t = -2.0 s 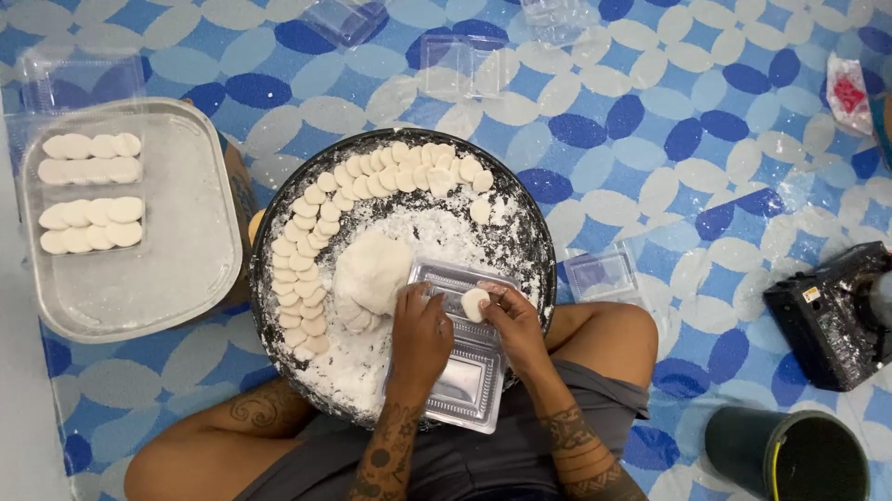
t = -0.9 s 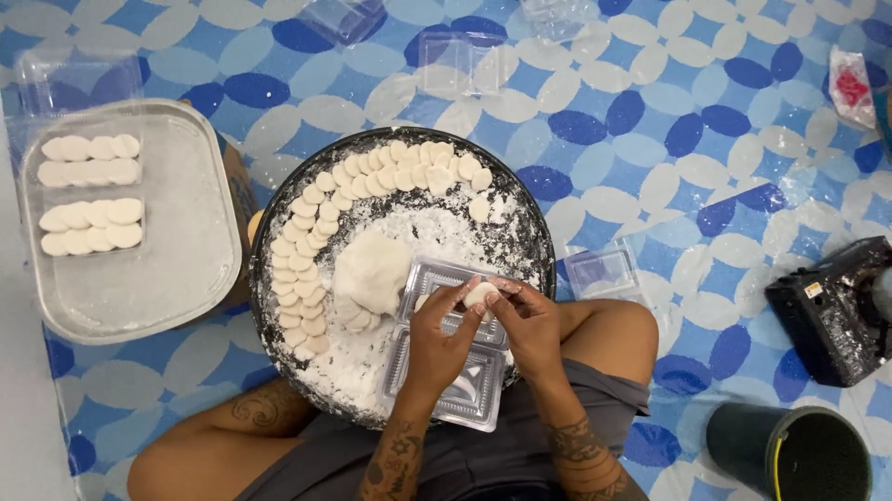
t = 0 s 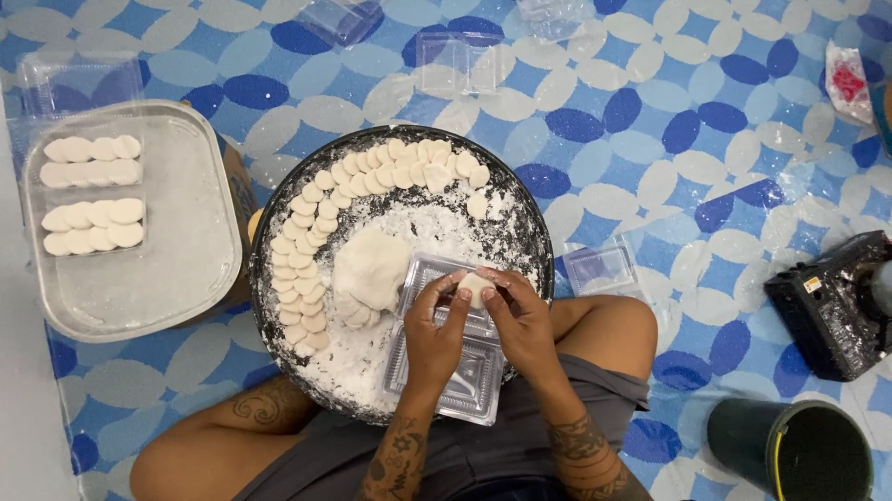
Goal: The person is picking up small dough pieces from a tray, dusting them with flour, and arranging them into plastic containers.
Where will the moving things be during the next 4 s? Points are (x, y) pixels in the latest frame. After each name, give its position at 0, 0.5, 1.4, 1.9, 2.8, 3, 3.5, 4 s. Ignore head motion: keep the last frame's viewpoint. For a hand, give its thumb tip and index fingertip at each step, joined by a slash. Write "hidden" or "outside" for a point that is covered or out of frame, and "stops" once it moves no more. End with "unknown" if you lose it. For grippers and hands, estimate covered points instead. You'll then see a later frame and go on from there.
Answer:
left hand: (466, 292)/(464, 273) (472, 297)/(468, 283) (474, 297)/(468, 280) (475, 296)/(475, 287) (478, 300)/(477, 281) (481, 302)/(476, 281) (472, 296)/(473, 287) (468, 294)/(470, 289)
right hand: (483, 291)/(481, 270) (483, 293)/(480, 286) (486, 291)/(493, 270) (485, 288)/(488, 267) (488, 292)/(492, 273) (481, 294)/(484, 281) (476, 287)/(477, 292) (473, 287)/(474, 292)

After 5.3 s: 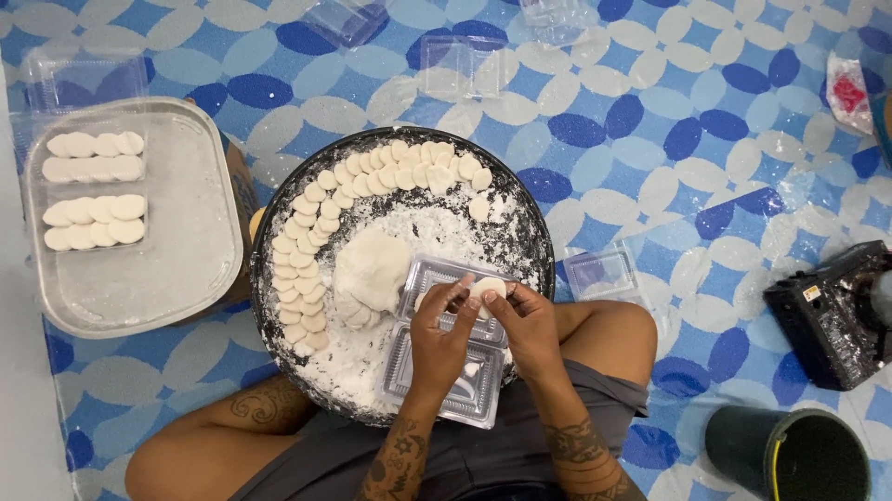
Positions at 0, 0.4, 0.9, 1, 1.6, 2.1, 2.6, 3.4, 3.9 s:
right hand: (480, 289)/(481, 296) (478, 289)/(480, 296) (482, 289)/(476, 294) (478, 295)/(474, 298) (481, 292)/(483, 283) (482, 293)/(482, 284) (485, 293)/(483, 279) stops

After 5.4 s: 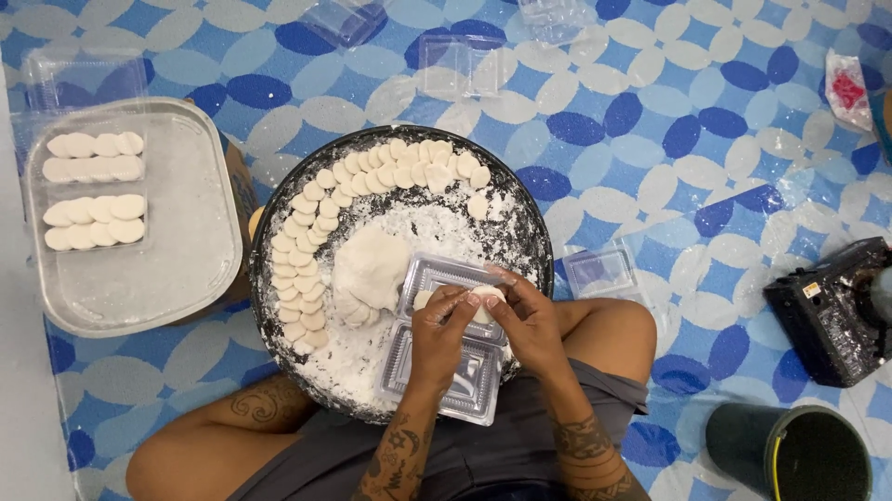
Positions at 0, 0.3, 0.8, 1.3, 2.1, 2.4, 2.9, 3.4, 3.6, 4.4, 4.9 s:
left hand: (478, 297)/(484, 302) (472, 293)/(479, 304) (464, 292)/(482, 302) (478, 298)/(478, 304) (474, 297)/(475, 309) (470, 295)/(472, 302) (471, 295)/(475, 303) (472, 297)/(470, 299) (480, 299)/(477, 302) (470, 295)/(469, 274) (465, 295)/(464, 276)
right hand: (486, 295)/(485, 266) (484, 299)/(478, 285) (495, 292)/(488, 273) (488, 296)/(489, 271) (487, 295)/(476, 282) (485, 301)/(485, 277) (483, 296)/(478, 280) (481, 298)/(483, 273) (485, 294)/(486, 271) (488, 290)/(492, 277) (476, 297)/(478, 277)

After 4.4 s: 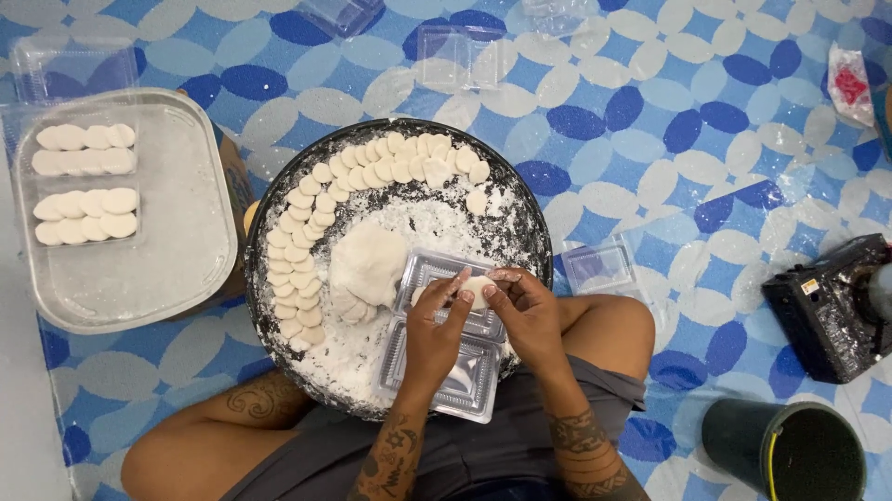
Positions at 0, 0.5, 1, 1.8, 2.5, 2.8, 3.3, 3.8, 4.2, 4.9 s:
right hand: (488, 288)/(491, 274) (475, 295)/(478, 274) (475, 292)/(473, 275) (473, 299)/(475, 274) (483, 294)/(487, 269) (492, 292)/(491, 273) (490, 289)/(501, 256) (480, 295)/(479, 276) (485, 290)/(486, 266) (481, 293)/(481, 287)

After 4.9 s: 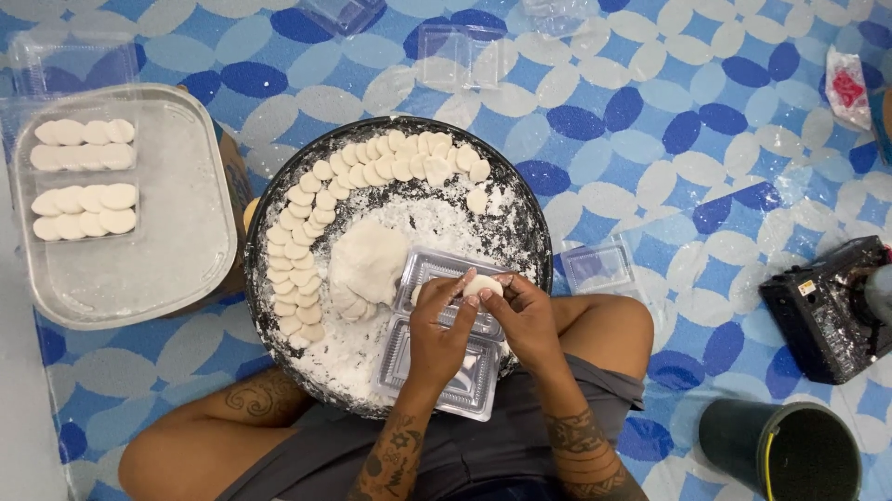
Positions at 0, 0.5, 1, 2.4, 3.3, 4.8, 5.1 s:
left hand: (473, 299)/(471, 274) (471, 300)/(476, 286) (477, 301)/(470, 273) (490, 325)/(480, 282) (485, 317)/(472, 282) stops
right hand: (482, 291)/(482, 285) (482, 290)/(484, 282) (486, 288)/(492, 275) (486, 296)/(496, 270) (477, 304)/(481, 274) (489, 301)/(488, 269) (479, 313)/(479, 274)

